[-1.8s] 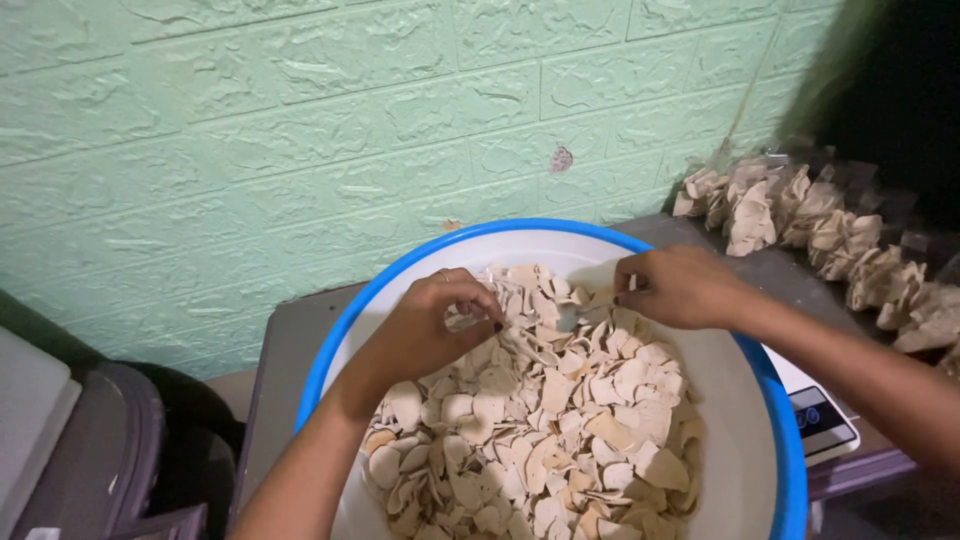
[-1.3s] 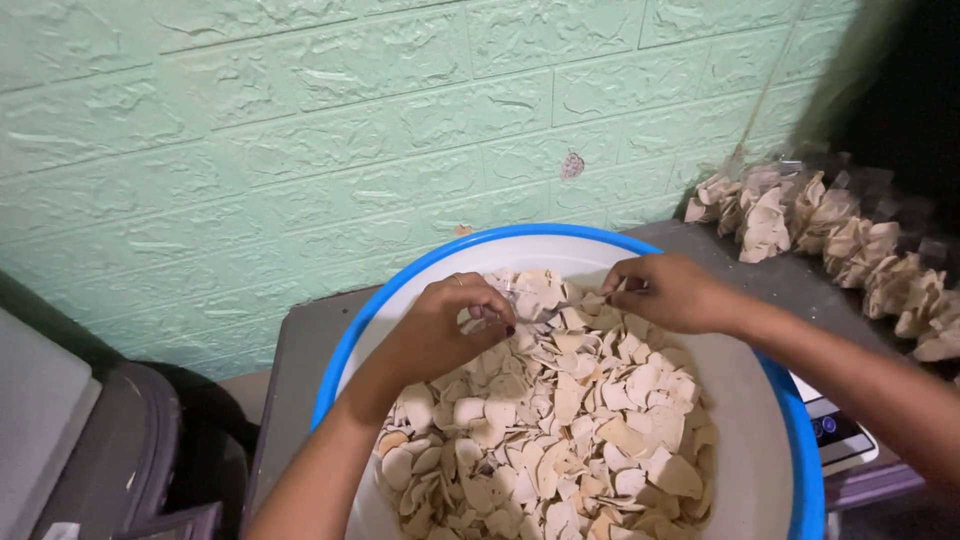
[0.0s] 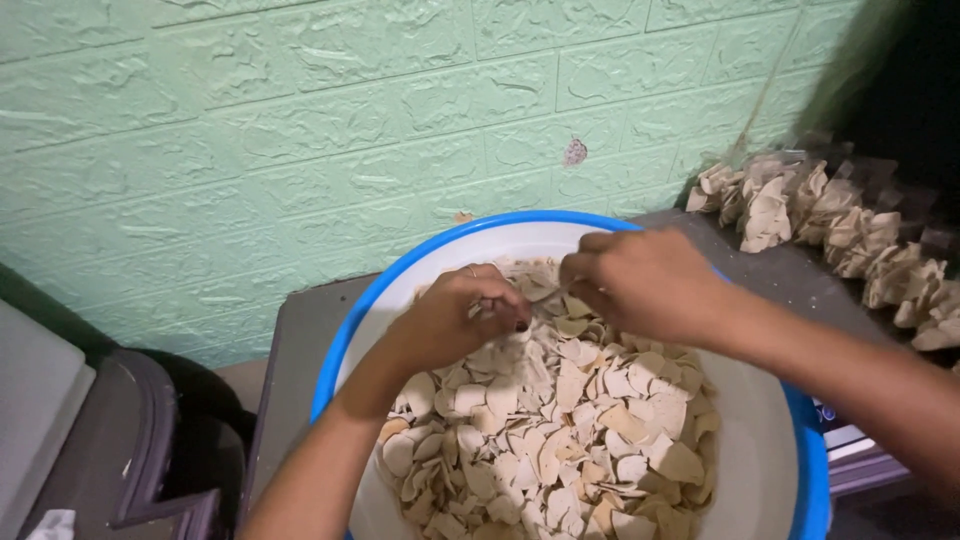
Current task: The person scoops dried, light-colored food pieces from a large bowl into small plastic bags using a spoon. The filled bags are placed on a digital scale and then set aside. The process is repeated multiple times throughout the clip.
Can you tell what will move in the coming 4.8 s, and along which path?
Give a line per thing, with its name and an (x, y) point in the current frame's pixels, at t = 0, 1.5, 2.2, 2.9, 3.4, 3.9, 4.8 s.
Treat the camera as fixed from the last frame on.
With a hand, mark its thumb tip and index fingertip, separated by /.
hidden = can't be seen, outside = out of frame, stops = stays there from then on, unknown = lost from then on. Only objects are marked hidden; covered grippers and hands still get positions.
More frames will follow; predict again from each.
metal spoon: (546, 299) (590, 314) (601, 258) (570, 240) (637, 303) (620, 348) (575, 336)
small clear plastic bag of chips: (513, 345) (499, 335) (498, 332) (501, 332) (498, 337) (483, 346) (464, 364)
left hand: (523, 326)/(526, 314) (491, 312)/(486, 308) (497, 302)/(502, 304) (503, 305)/(507, 304) (490, 316)/(497, 318) (464, 339)/(475, 333) (454, 358)/(462, 361)
right hand: (575, 287)/(576, 289) (611, 310)/(611, 311) (662, 256)/(655, 256) (623, 237)/(621, 229) (697, 274)/(705, 301) (660, 324)/(667, 331) (616, 333)/(617, 335)

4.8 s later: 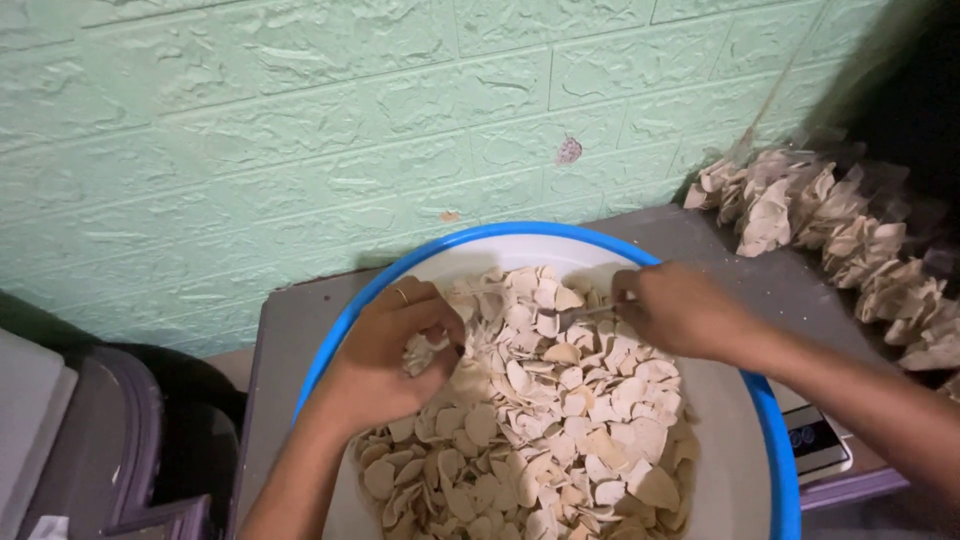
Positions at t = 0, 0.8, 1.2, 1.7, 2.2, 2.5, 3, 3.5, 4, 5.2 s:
metal spoon: (581, 312) (555, 332) (554, 317) (599, 263) (527, 286) (515, 239) (444, 306) (499, 233) (599, 220) (522, 322)
small clear plastic bag of chips: (462, 348) (465, 345) (463, 342) (465, 336) (486, 345) (479, 343) (489, 341) (467, 279) (425, 271) (419, 268)
left hand: (451, 342)/(460, 346) (449, 346)/(449, 342) (454, 341)/(450, 337) (459, 339)/(471, 334) (481, 344)/(488, 336) (476, 330)/(484, 322) (497, 315)/(497, 300) (509, 330)/(462, 254) (452, 296)/(434, 247) (455, 289)/(419, 245)
right hand: (625, 310)/(625, 312) (599, 324)/(598, 325) (587, 318)/(580, 314) (650, 262)/(637, 259) (573, 271)/(572, 275) (601, 231)/(590, 230) (512, 333)/(511, 323) (545, 258)/(521, 226) (671, 233)/(656, 277) (562, 317)/(559, 308)

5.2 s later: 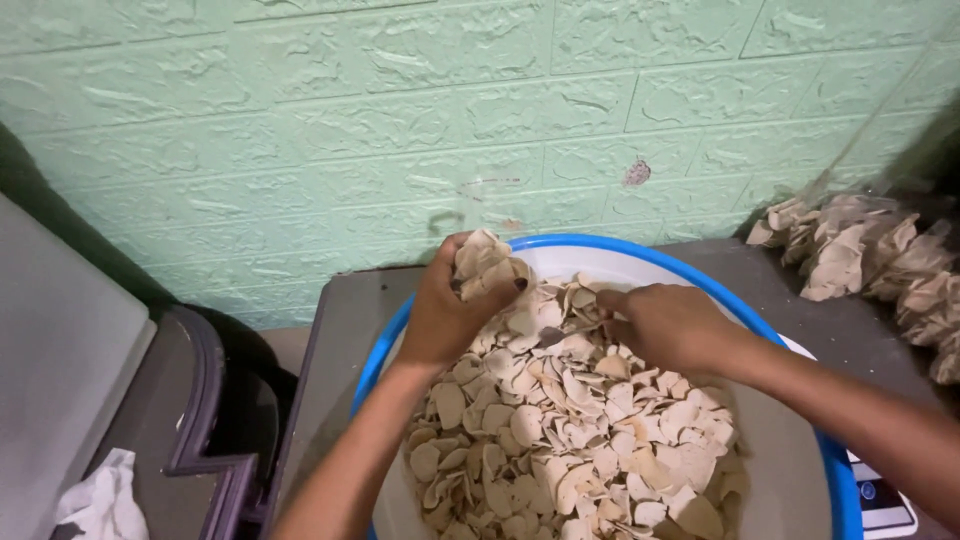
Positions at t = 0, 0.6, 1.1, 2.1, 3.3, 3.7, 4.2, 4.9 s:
metal spoon: (573, 330) (589, 328) (660, 269) (684, 348) (659, 384) (661, 384) (618, 337) (564, 319)
small clear plastic bag of chips: (489, 262) (490, 267) (511, 294) (514, 274) (510, 274) (500, 268) (510, 267) (515, 263)
left hand: (523, 285)/(489, 242) (523, 293)/(489, 245) (528, 342)/(511, 274) (552, 327)/(530, 262) (538, 315)/(534, 268) (524, 298)/(520, 257) (532, 298)/(510, 239) (551, 300)/(523, 252)
right hand: (615, 329)/(612, 321) (626, 331)/(621, 323) (721, 274)/(711, 277) (759, 378)/(742, 360) (731, 399)/(720, 390) (735, 400)/(724, 389) (678, 338)/(678, 341) (601, 323)/(602, 318)

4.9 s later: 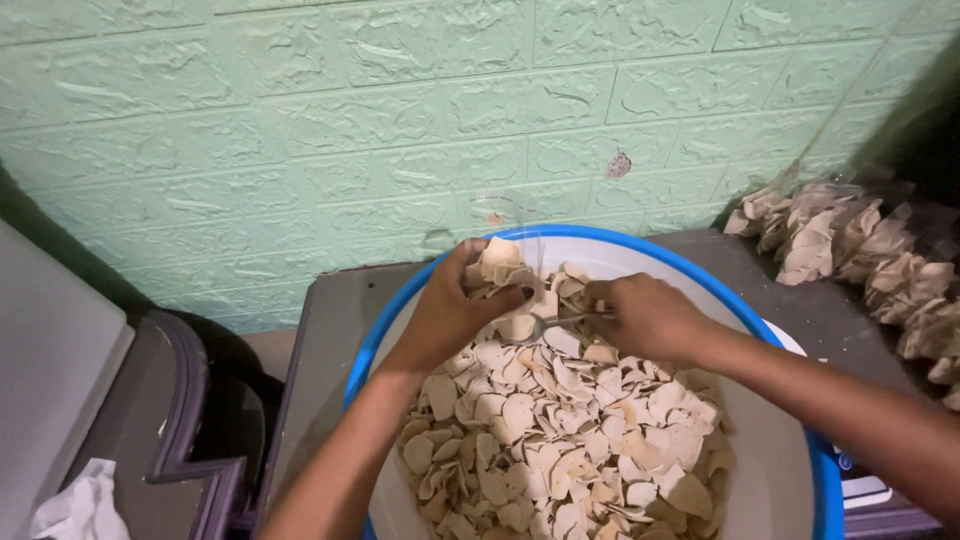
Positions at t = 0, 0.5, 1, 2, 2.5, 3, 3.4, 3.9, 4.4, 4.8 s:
metal spoon: (552, 321) (533, 322) (522, 311) (626, 281) (560, 293) (558, 255) (585, 160) (563, 206) (569, 204) (937, 151)
small clear plastic bag of chips: (502, 267) (497, 265) (490, 258) (502, 287) (515, 307) (510, 289) (500, 277) (501, 271) (526, 291) (758, 253)
left hand: (539, 304)/(509, 256) (535, 294)/(503, 250) (522, 282)/(499, 248) (520, 321)/(499, 272) (544, 353)/(521, 278) (539, 318)/(521, 252) (513, 295)/(515, 276) (531, 298)/(498, 246) (548, 334)/(517, 251) (489, 327)/(483, 262)
right hand: (588, 325)/(589, 319) (563, 321)/(570, 319) (542, 321)/(554, 323) (683, 276)/(668, 280) (583, 285)/(591, 289) (612, 236)/(624, 236) (665, 202)/(671, 190) (558, 297)/(565, 264) (560, 264)/(555, 260) (822, 222)/(819, 222)

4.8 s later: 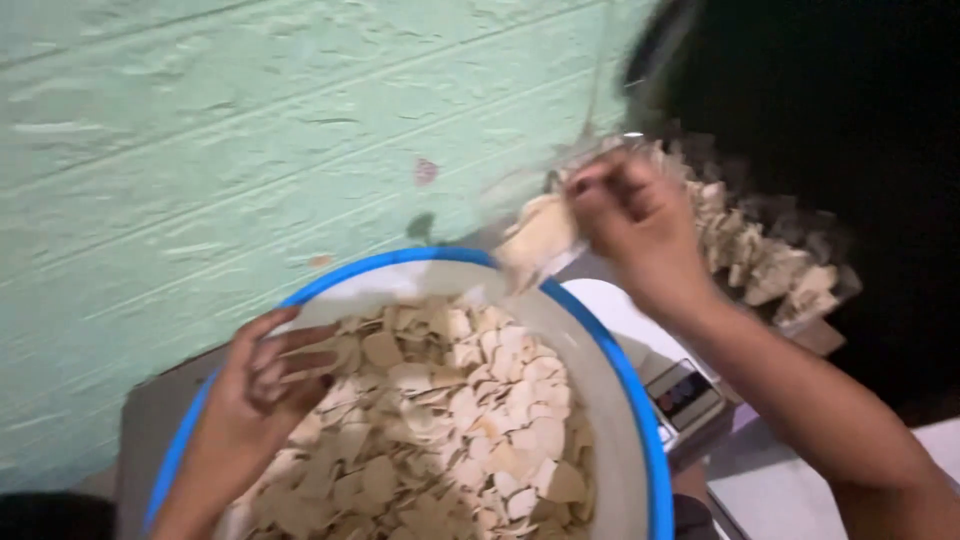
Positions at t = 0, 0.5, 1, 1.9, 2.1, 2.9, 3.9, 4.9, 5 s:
metal spoon: (639, 102) (638, 235) (598, 249) (659, 213) (625, 242) (655, 149) (390, 325) (442, 361) (432, 368)
small clear plastic bag of chips: (537, 233) (616, 324) (599, 331) (604, 329) (604, 329) (600, 238) (362, 389) (365, 409) (361, 412)
left hand: (324, 384)/(300, 314) (278, 405)/(269, 347) (289, 411)/(285, 358) (297, 418)/(294, 361) (296, 418)/(294, 360) (312, 414)/(292, 349) (368, 440)/(347, 372) (369, 447)/(368, 386) (369, 448)/(369, 381)
right hand: (580, 187)/(579, 187) (640, 286)/(628, 298) (611, 289)/(603, 309) (663, 263)/(668, 264) (630, 282)/(626, 285) (629, 221)/(630, 224) (457, 306)/(443, 308) (489, 340)/(477, 338) (475, 348)/(464, 346)

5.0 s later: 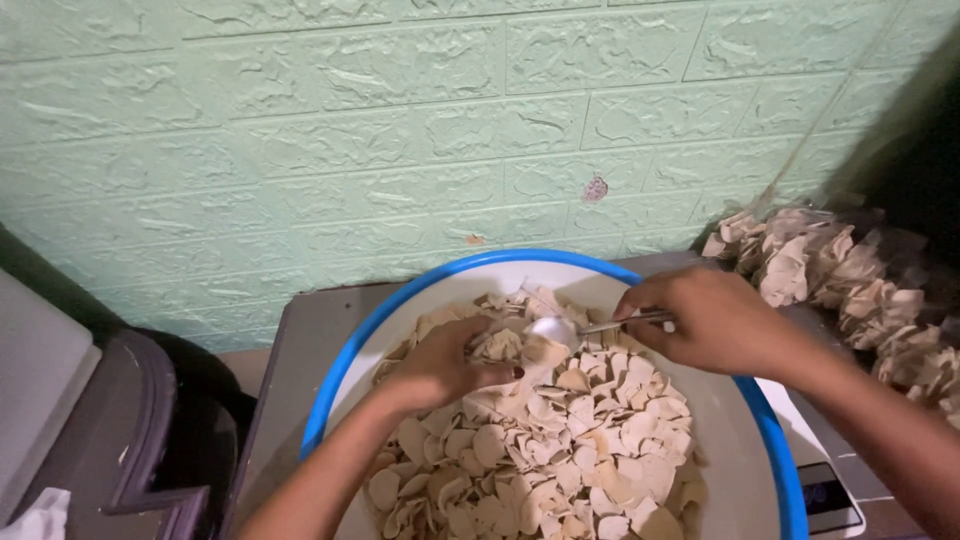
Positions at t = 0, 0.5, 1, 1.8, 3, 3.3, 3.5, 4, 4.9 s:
metal spoon: (582, 330) (607, 311) (584, 285) (580, 284) (568, 247) (546, 252) (535, 246) (745, 198) (762, 342)
small clear plastic bag of chips: (510, 345) (506, 324) (505, 327) (502, 321) (476, 291) (486, 296) (496, 305) (665, 271) (738, 403)
left hand: (514, 372)/(523, 323) (514, 356)/(506, 318) (514, 359)/(492, 298) (511, 350)/(502, 309) (518, 327)/(481, 255) (524, 331)/(483, 243) (544, 348)/(490, 251) (512, 340)/(498, 262) (446, 340)/(450, 304)
right hand: (630, 325)/(616, 322) (666, 310)/(642, 299) (634, 281)/(622, 272) (640, 284)/(619, 277) (614, 285)/(603, 282) (568, 318)/(564, 289) (526, 307)/(525, 266) (711, 250)/(709, 258) (767, 374)/(745, 381)

